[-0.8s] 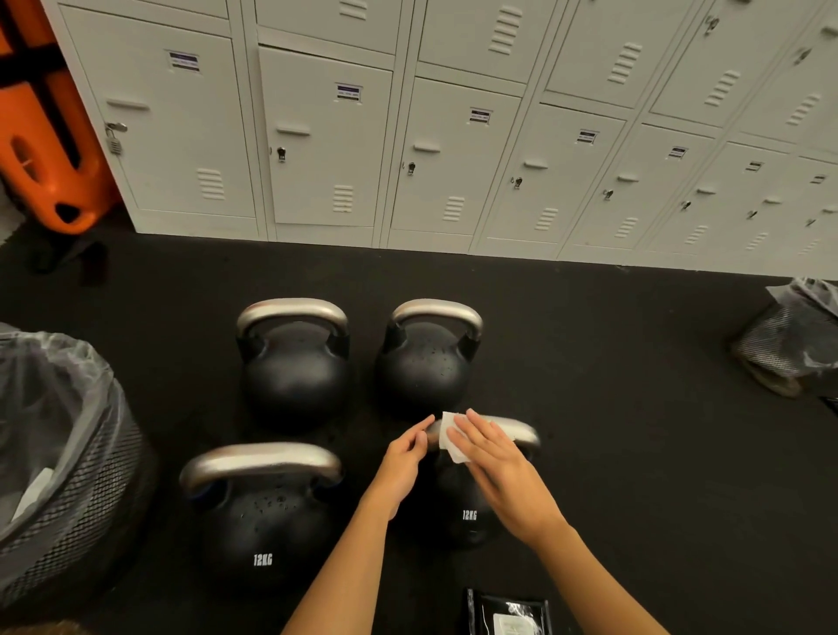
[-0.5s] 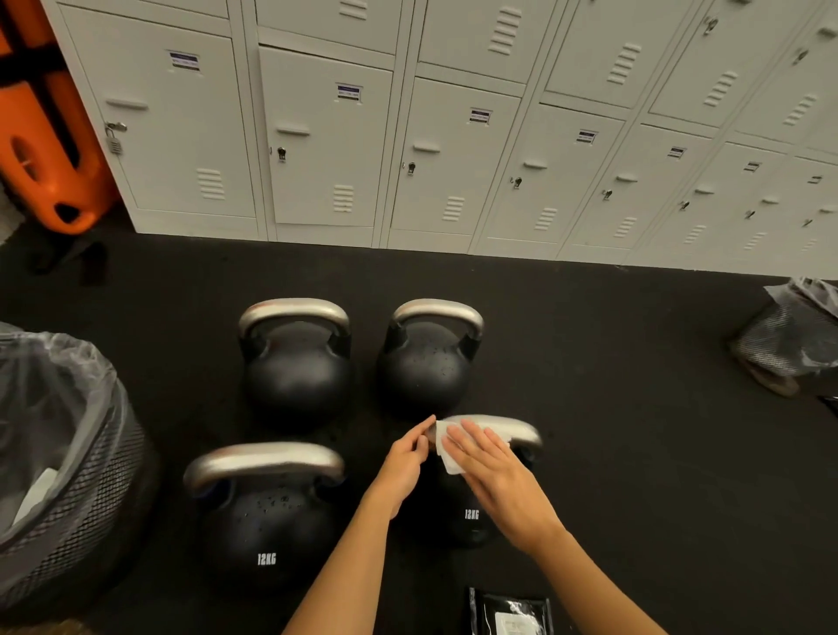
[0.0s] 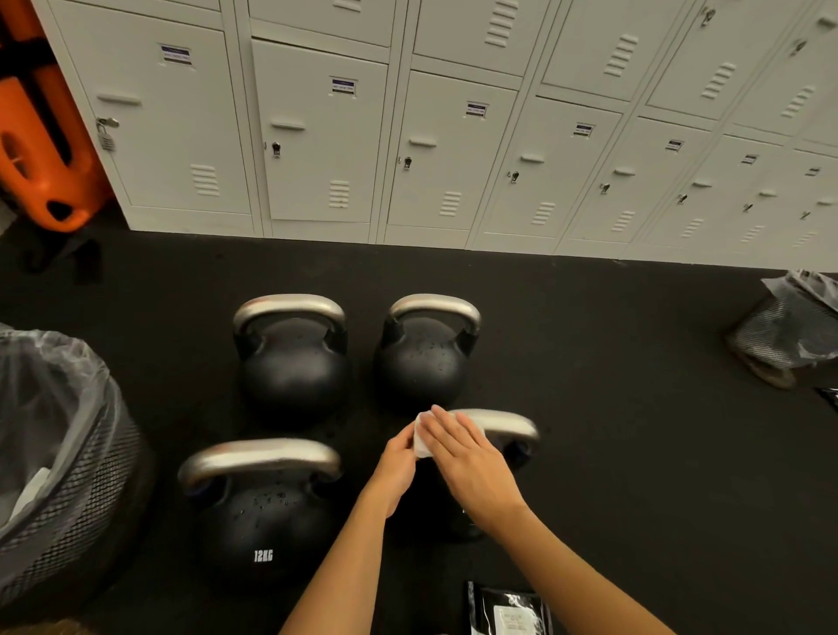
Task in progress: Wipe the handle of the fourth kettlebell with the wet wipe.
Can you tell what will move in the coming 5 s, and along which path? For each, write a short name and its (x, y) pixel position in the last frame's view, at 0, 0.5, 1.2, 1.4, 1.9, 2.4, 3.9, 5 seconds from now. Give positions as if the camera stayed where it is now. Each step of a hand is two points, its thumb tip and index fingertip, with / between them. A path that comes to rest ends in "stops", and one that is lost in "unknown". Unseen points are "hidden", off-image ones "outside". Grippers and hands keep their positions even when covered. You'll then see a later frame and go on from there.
white wet wipe: (427, 436) (474, 402) (467, 419) (472, 408) (511, 431) (522, 427) (539, 435) (493, 422)
left hand: (430, 429)/(437, 414) (418, 440)/(431, 414) (424, 413)/(437, 390) (503, 424)/(509, 393) (485, 456)/(510, 404) (502, 431)/(518, 400) (513, 441)/(528, 409) (452, 442)/(471, 398)
right hand: (448, 476)/(423, 426) (485, 403)/(481, 425) (477, 441)/(476, 397) (487, 442)/(526, 392) (503, 454)/(516, 444) (500, 448)/(508, 442) (510, 448)/(514, 436) (506, 453)/(514, 447)

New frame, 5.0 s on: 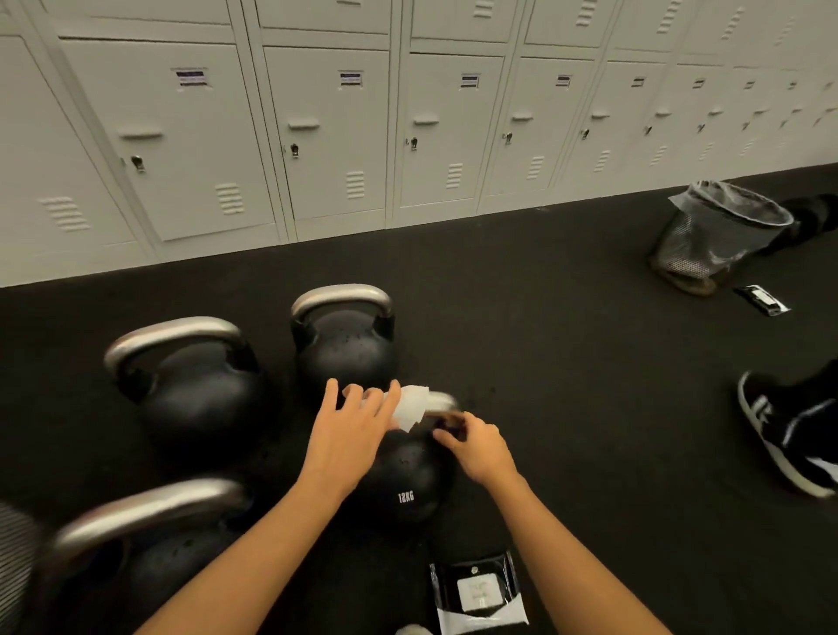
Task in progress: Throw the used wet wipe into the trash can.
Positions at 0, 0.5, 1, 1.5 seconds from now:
white wet wipe: (410, 406) (306, 439) (48, 399) outside
left hand: (371, 437)/(382, 387) (295, 426)/(290, 443) (25, 364)/(67, 362) outside
right hand: (433, 432)/(445, 422) (379, 398)/(381, 368) (48, 409)/(75, 286) outside

